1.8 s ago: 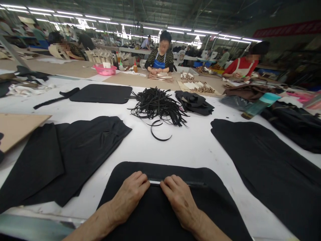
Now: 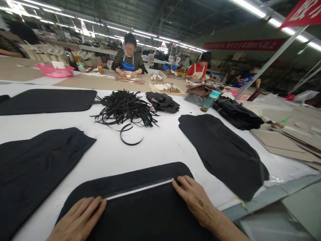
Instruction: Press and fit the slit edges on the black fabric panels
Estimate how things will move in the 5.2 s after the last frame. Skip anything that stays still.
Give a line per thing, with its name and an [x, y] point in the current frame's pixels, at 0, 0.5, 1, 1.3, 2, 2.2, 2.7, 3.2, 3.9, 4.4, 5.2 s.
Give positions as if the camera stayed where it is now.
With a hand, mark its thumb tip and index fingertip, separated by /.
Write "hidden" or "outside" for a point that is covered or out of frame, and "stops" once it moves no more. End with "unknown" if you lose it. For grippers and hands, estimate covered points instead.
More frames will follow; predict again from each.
black fabric panel with pressed slit: [142, 209] [135, 215] [136, 214] [139, 212] [141, 211] [138, 212] [133, 217] [134, 214] [133, 213] [134, 212] [135, 212]
right hand: [182, 190]/[172, 183] [148, 202]/[135, 200] [115, 212]/[100, 206] [113, 218]/[97, 201] [171, 197]/[163, 185] [183, 192]/[173, 185] [121, 197]/[118, 201] [117, 195]/[115, 199] [138, 185]/[136, 189] [154, 179]/[153, 184] [154, 175]/[153, 181]

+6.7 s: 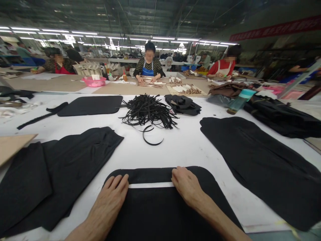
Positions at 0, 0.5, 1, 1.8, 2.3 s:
black fabric panel with pressed slit: [158, 206] [156, 205] [159, 204] [158, 199] [160, 199]
left hand: [119, 192]/[131, 183] [145, 193]/[157, 183] [152, 191]/[166, 180] [169, 189]/[182, 180] [172, 185]/[188, 179]
right hand: [175, 175]/[175, 181] [176, 176]/[175, 181] [187, 180]/[186, 182] [190, 182]/[189, 178] [199, 176]/[197, 176]

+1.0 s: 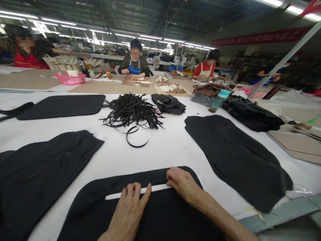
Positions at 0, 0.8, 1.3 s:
left hand: [134, 199]/[150, 184] [153, 193]/[166, 182] [156, 189]/[172, 180]
right hand: [170, 182]/[169, 184] [173, 183]/[173, 179] [182, 176]/[180, 176]

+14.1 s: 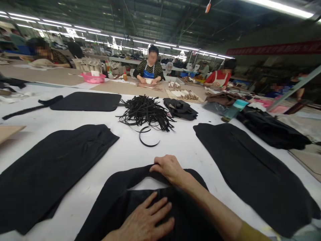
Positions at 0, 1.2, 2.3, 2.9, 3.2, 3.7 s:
black fabric panel with glued slit: [148, 209] [154, 207] [160, 207] [155, 205] [153, 206] [148, 206]
left hand: [164, 231]/[175, 222] [162, 226]/[175, 223] [143, 208]/[153, 202] [109, 186]/[112, 188] [115, 185]/[119, 178] [103, 182]/[102, 186]
right hand: [151, 166]/[155, 168] [173, 184]/[175, 177] [176, 163]/[176, 169] [178, 164]/[182, 168] [179, 161]/[177, 158] [193, 175]/[191, 166]

